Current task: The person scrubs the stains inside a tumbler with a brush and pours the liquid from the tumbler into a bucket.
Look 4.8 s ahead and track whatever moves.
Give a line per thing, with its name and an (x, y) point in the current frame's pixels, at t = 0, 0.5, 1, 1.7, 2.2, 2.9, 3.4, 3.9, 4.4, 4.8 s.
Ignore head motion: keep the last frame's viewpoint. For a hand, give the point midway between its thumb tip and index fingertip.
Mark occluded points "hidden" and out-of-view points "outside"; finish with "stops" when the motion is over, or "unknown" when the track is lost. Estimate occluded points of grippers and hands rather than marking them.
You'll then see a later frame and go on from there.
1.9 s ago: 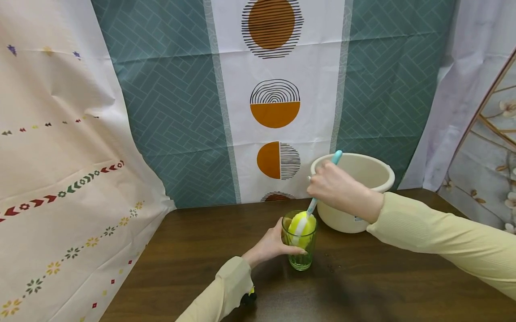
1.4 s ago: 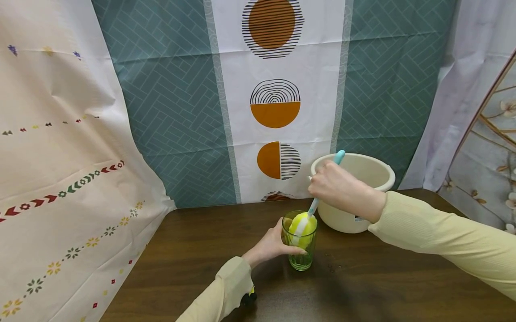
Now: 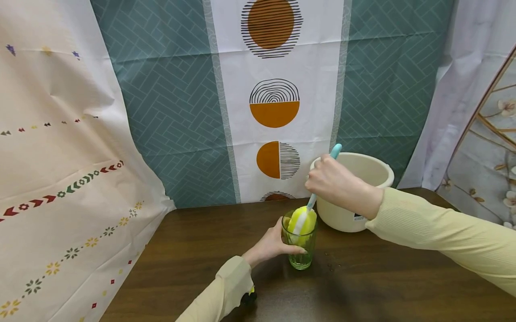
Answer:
yellow sponge brush with light blue handle: (312, 200) (313, 200) (314, 198) (314, 196) (317, 193) (318, 196) (314, 195) (316, 193) (321, 191) (323, 192)
right hand: (320, 179) (320, 179) (322, 181) (324, 177) (326, 176) (327, 180) (326, 177) (330, 177) (335, 176) (337, 178)

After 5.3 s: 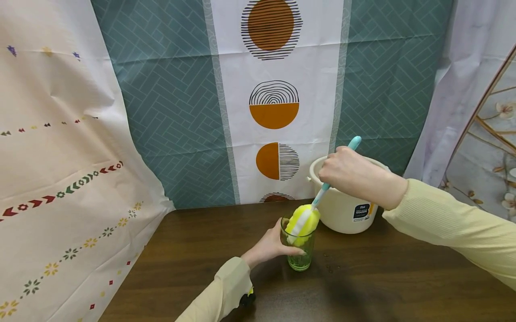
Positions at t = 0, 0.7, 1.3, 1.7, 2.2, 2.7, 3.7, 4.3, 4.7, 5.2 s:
yellow sponge brush with light blue handle: (320, 195) (314, 202) (312, 207) (312, 212) stops
right hand: (334, 178) (323, 184) (319, 191) (320, 197) (317, 201) stops

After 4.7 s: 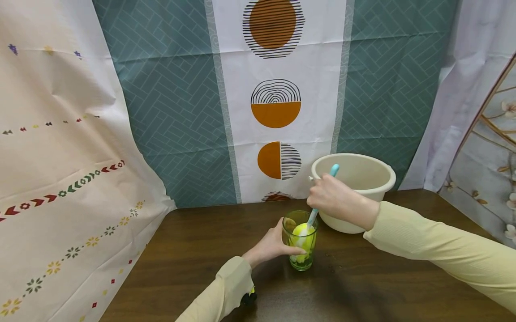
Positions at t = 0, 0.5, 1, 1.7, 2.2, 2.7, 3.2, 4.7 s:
yellow sponge brush with light blue handle: (313, 215) (313, 214) (314, 212) (311, 212) (312, 211) (312, 208) (313, 207) (309, 202)
right hand: (320, 201) (318, 201) (320, 198) (316, 198) (317, 193) (319, 189) (320, 189) (315, 184)

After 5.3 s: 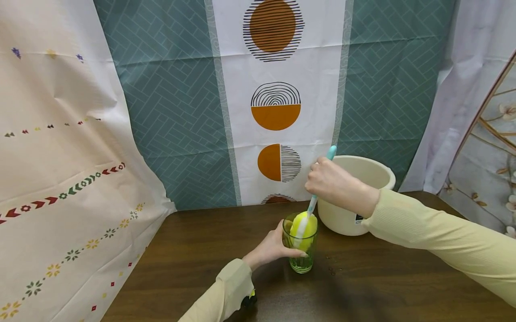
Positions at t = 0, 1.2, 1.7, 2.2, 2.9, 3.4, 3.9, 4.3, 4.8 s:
yellow sponge brush with light blue handle: (313, 202) (311, 200) (314, 198) (316, 198) (314, 197) (314, 194) (317, 192) (318, 192) (322, 192)
right hand: (320, 184) (319, 183) (322, 181) (322, 181) (323, 180) (322, 179) (326, 175) (329, 175) (333, 175)

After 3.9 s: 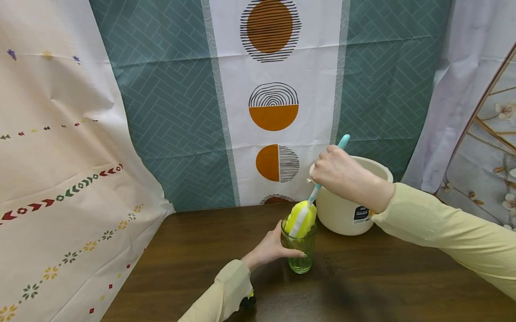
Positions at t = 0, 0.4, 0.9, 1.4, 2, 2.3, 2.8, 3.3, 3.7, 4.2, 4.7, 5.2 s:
yellow sponge brush with light blue handle: (314, 192) (316, 192) (320, 192) (318, 196) (316, 193) (316, 192) (318, 191) (322, 192) (322, 195) (319, 197) (315, 200) (312, 206)
right hand: (323, 175) (327, 175) (331, 175) (330, 177) (329, 177) (330, 175) (332, 176) (336, 178) (336, 179) (332, 183) (326, 184) (319, 187)

